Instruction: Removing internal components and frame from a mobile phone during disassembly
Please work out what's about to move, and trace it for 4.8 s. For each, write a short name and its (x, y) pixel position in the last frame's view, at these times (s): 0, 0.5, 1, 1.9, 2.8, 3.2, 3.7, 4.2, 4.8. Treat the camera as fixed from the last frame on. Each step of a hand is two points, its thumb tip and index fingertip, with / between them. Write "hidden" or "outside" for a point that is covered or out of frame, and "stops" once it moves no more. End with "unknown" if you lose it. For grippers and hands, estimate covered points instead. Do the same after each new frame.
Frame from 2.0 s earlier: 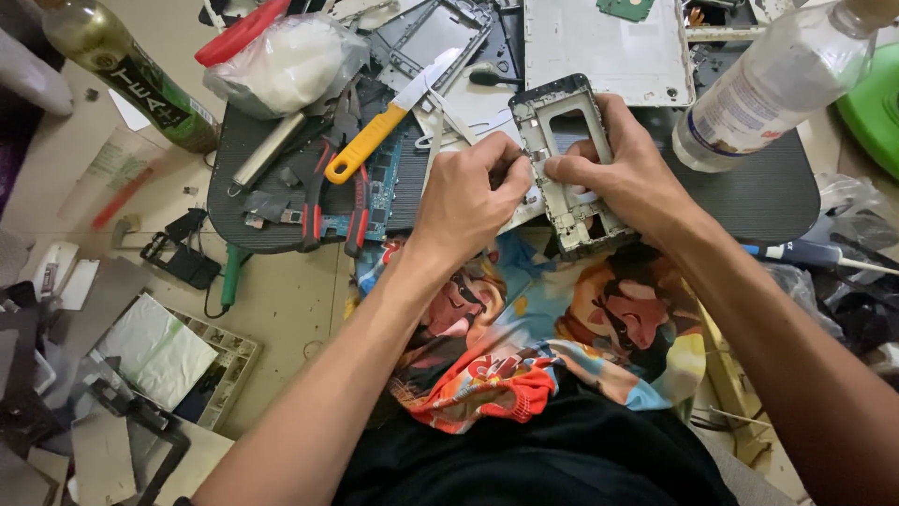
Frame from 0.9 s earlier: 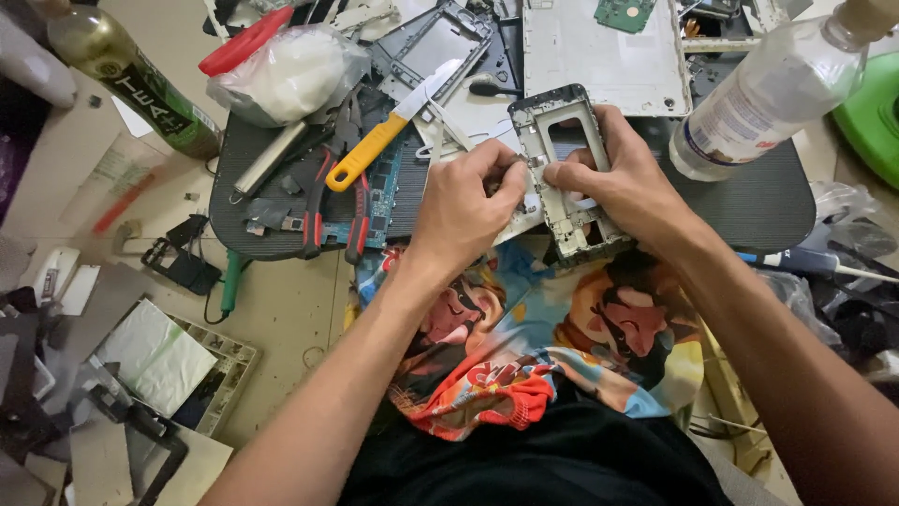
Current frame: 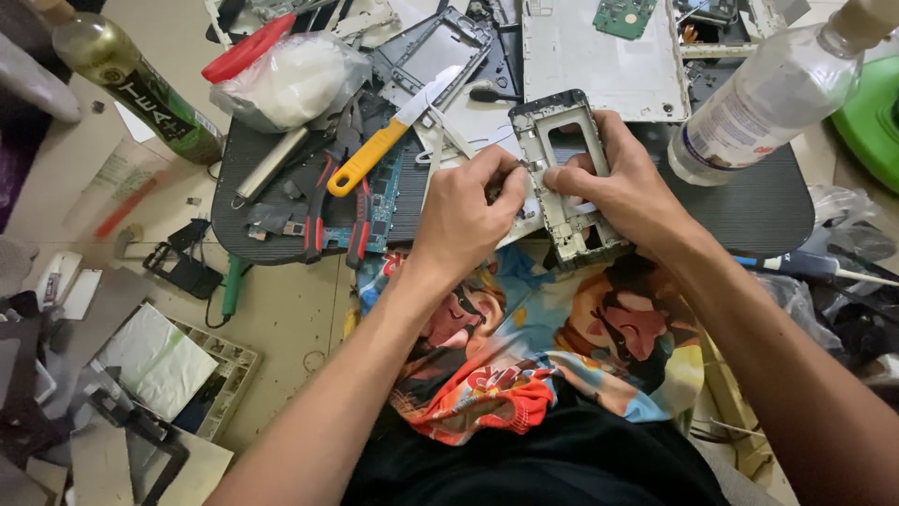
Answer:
left hand: (522, 169)/(523, 182) (521, 173)/(521, 190) (523, 168)/(526, 180) (519, 161)/(524, 173) (522, 158)/(528, 164) (525, 157)/(530, 166) (525, 158)/(528, 170) stops
right hand: (554, 170)/(566, 131) (549, 176)/(563, 134) (547, 172)/(564, 130) (558, 162)/(559, 108) (555, 164)/(563, 104) stops

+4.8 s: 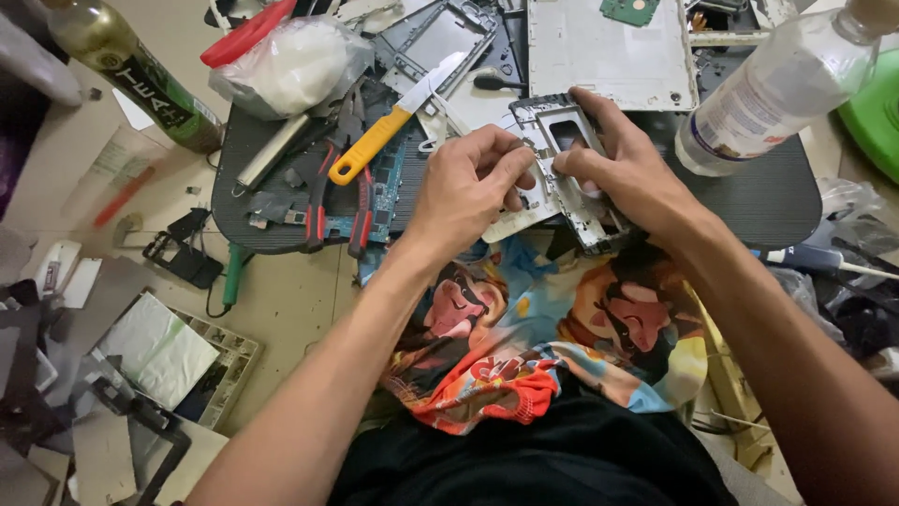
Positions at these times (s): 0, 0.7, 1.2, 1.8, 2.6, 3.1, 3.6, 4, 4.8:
left hand: (530, 154)/(532, 164) (520, 143)/(523, 160) (521, 156)/(510, 179) (521, 161)/(511, 189) (523, 162)/(514, 182) (519, 157)/(515, 178) (520, 159)/(513, 180) (524, 159)/(519, 179) (522, 153)/(517, 171)
right hand: (557, 159)/(571, 88) (556, 173)/(593, 96) (551, 175)/(588, 91) (546, 185)/(585, 91) (549, 182)/(587, 92) (545, 178)/(587, 89) (546, 178)/(589, 91) (548, 176)/(589, 91) (545, 167)/(592, 95)

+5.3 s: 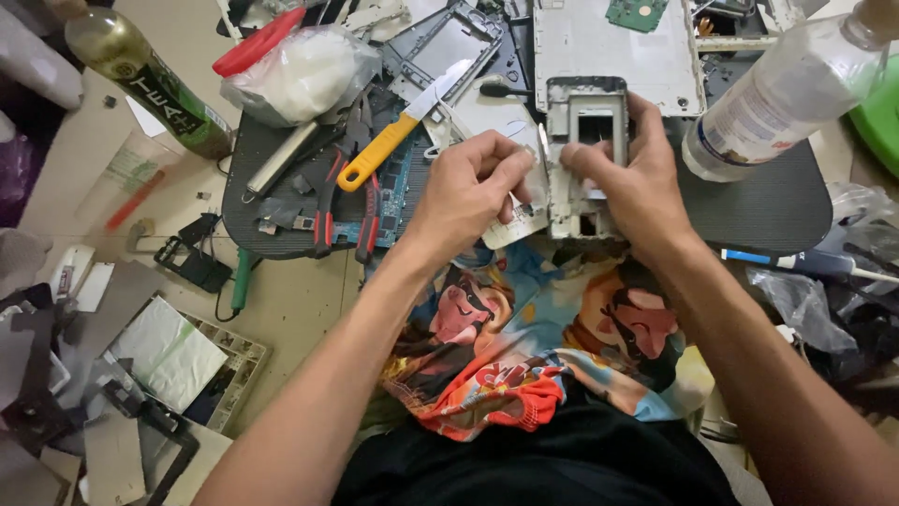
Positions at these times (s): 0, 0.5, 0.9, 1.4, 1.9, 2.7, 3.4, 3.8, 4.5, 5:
gray phone midframe: (587, 159) (584, 147) (584, 153) (584, 155) (601, 113) (570, 162) (580, 179) stops
small metal pry blade: (528, 150) (534, 157) (536, 159) (538, 161) (505, 127) (528, 156) (532, 155) (535, 158) (536, 166) (536, 151)
left hand: (528, 158)/(530, 173) (532, 167)/(534, 181) (533, 167)/(537, 183) (535, 169)/(537, 183) (509, 132)/(511, 149) (529, 169)/(530, 156) (530, 165)/(541, 156) (532, 170)/(541, 161) (529, 176)/(539, 176) (530, 157)/(541, 153)
right hand: (568, 152)/(608, 98) (564, 135)/(588, 104) (567, 136)/(593, 99) (564, 139)/(592, 100) (575, 127)/(598, 127) (634, 135)/(657, 111) (596, 121)/(586, 146) stops

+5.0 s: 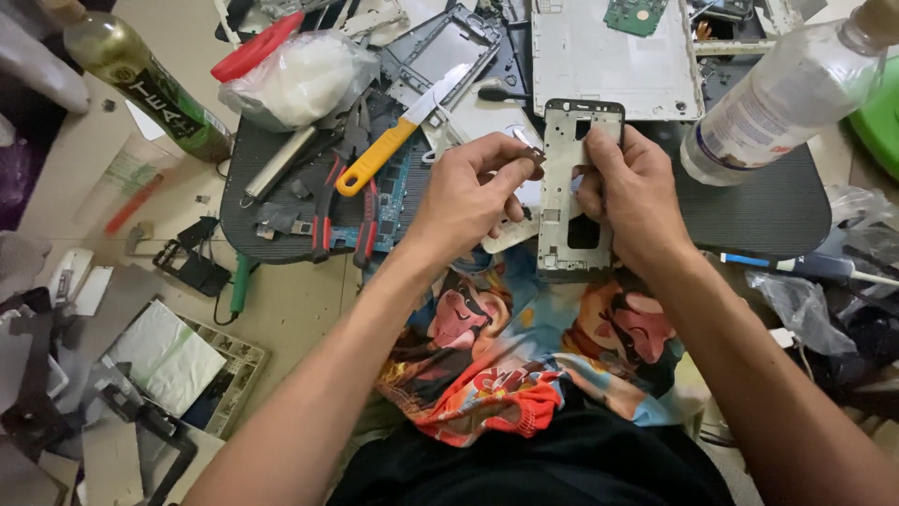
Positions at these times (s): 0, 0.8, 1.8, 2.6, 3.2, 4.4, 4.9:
gray phone midframe: (579, 186) (581, 187) (583, 185) (580, 184) (555, 173) (555, 115) (558, 157)
small metal pry blade: (534, 156) (536, 160) (538, 164) (542, 169) (511, 144) (506, 133) (522, 145)
left hand: (528, 162)/(538, 158) (529, 167)/(544, 163) (532, 171)/(546, 165) (540, 180)/(549, 174) (515, 157)/(524, 162) (505, 143)/(509, 142) (521, 154)/(531, 151)
right hand: (597, 131)/(586, 150) (599, 130)/(587, 151) (603, 133)/(588, 155) (609, 136)/(621, 107) (615, 140)/(617, 92) (583, 159)/(600, 95) (541, 160)/(559, 118)

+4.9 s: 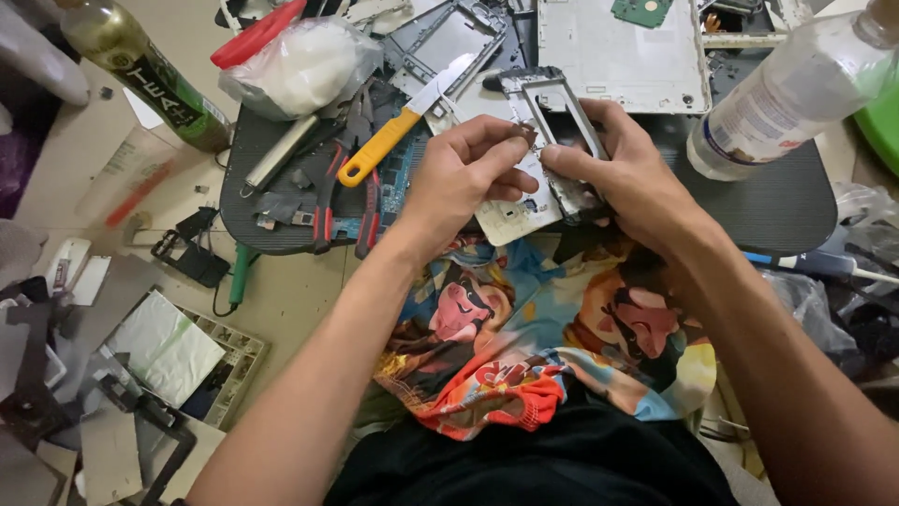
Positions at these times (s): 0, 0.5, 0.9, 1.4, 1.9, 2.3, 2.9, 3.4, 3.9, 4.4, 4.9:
gray phone midframe: (562, 148) (564, 140) (573, 131) stops
small metal pry blade: (525, 135) (532, 153) (518, 156) (522, 158) (515, 161) (517, 162) (516, 162) (533, 147) (533, 143) stops
left hand: (524, 144)/(534, 141) (531, 162)/(536, 169) (531, 162)/(531, 180) (533, 164)/(529, 179) (531, 166)/(525, 185) (531, 166)/(526, 184) (531, 165)/(525, 184) (536, 156)/(536, 169) (545, 151)/(543, 172) (542, 149)/(541, 165) (545, 150)/(545, 161)
right hand: (545, 151)/(563, 108) (569, 134)/(578, 99) (570, 135)/(597, 89) (566, 139)/(600, 86) (563, 140)/(600, 86) (562, 141)/(599, 87) (564, 142)/(597, 89) (569, 130)/(587, 94) (569, 128)/(577, 103) (572, 124)/(583, 97) (572, 123)/(585, 95)

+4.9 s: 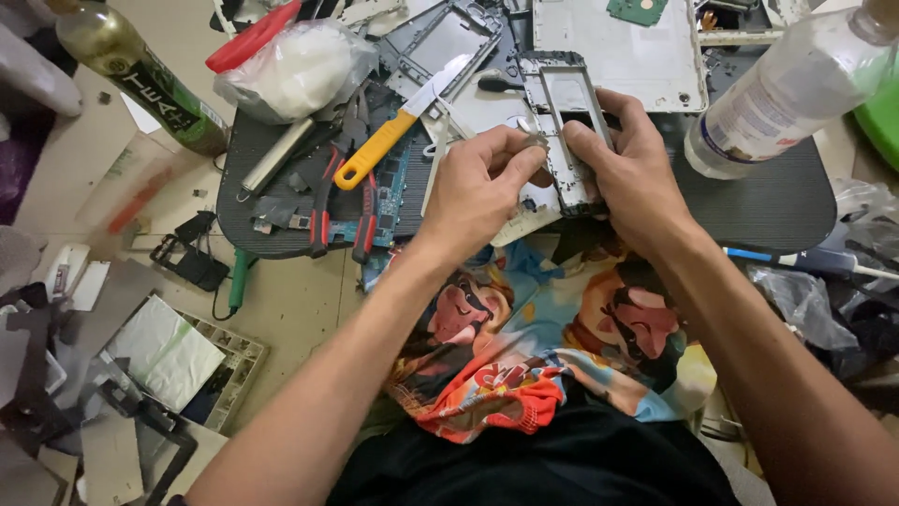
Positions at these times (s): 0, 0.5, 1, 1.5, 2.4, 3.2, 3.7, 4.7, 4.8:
small metal pry blade: (535, 141) (535, 144) (527, 149) (529, 152) (523, 161) (517, 167) stops
left hand: (542, 151)/(543, 162) (545, 153)/(542, 171) (531, 159)/(529, 184) (537, 163)/(534, 183) (533, 168)/(528, 190) (527, 174)/(504, 197) (525, 179)/(517, 203) (526, 171)/(517, 196) (524, 171)/(517, 196)
right hand: (570, 123)/(583, 95) (571, 125)/(588, 93) (572, 128)/(587, 94) (568, 131)/(587, 96) (565, 135)/(583, 95) (557, 140)/(582, 96) stops

